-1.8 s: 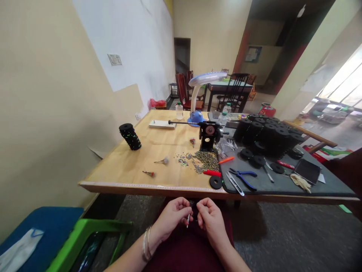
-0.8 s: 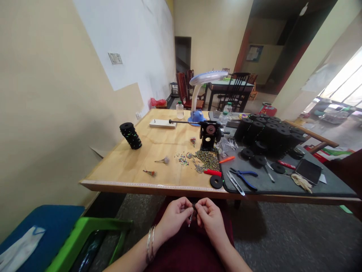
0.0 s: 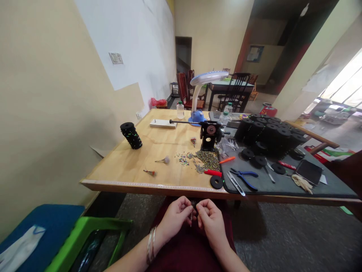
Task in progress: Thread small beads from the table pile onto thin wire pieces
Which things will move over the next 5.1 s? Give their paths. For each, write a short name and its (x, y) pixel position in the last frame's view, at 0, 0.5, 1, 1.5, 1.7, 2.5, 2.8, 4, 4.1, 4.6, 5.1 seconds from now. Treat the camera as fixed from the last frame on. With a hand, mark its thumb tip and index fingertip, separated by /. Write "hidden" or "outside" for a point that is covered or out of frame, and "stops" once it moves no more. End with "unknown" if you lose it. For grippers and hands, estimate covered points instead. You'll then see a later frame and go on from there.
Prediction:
left hand: (195, 207)/(190, 209) (196, 208)/(191, 212) (198, 209)/(194, 208) (196, 206)/(192, 209) (195, 206)/(191, 209) (195, 207)/(191, 210) (195, 208)/(192, 211) (196, 214)/(194, 212) (194, 214)/(194, 212) (194, 206)/(194, 208) (181, 191)/(183, 192)
right hand: (198, 203)/(199, 210) (195, 203)/(197, 209) (196, 203)/(198, 209) (199, 203)/(199, 211) (195, 206)/(198, 216) (194, 207)/(198, 216) (195, 205)/(199, 215) (200, 200)/(202, 207) (200, 201)/(202, 207) (194, 206)/(196, 210) (195, 216)/(199, 220)

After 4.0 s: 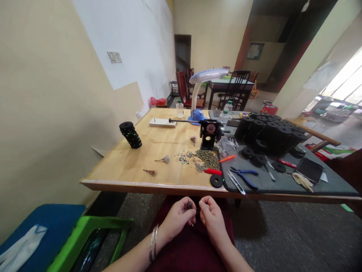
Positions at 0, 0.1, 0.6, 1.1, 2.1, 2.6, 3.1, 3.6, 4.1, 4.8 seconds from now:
small white stick tool with metal tip: (192, 223) (191, 223) hidden hidden hidden hidden hidden hidden hidden (173, 176)
left hand: (196, 213)/(194, 211) (194, 213)/(194, 211) (194, 205)/(194, 207) (181, 190)/(183, 191) (191, 199)/(189, 205) (191, 189)/(191, 193) (197, 163)/(198, 163) (207, 160)/(207, 157) (207, 157)/(207, 154) (193, 197)/(194, 201)
right hand: (200, 199)/(202, 206) (200, 200)/(202, 206) (194, 205)/(196, 209) (195, 215)/(200, 219) (198, 200)/(191, 203) (198, 202)/(202, 209) (203, 200)/(203, 205) (203, 201)/(202, 209) (205, 200)/(203, 207) (200, 204)/(201, 213)

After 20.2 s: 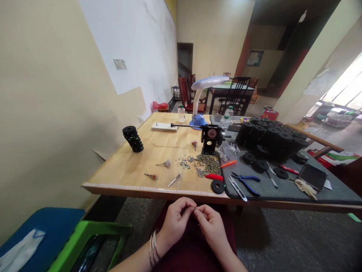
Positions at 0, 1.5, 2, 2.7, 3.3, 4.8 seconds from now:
thin wire piece with beads: (195, 209) (199, 216) (201, 215) (204, 210) (202, 188) (198, 184)
left hand: (195, 207)/(196, 209) (175, 189)/(173, 191) (182, 201)/(182, 209) (183, 200)/(185, 208) (169, 183)/(170, 189) (180, 188)/(180, 185)
right hand: (194, 210)/(194, 216) (202, 212)/(202, 222) (204, 213)/(204, 220) (208, 209)/(207, 215) (206, 189)/(206, 192) (200, 199)/(202, 204)

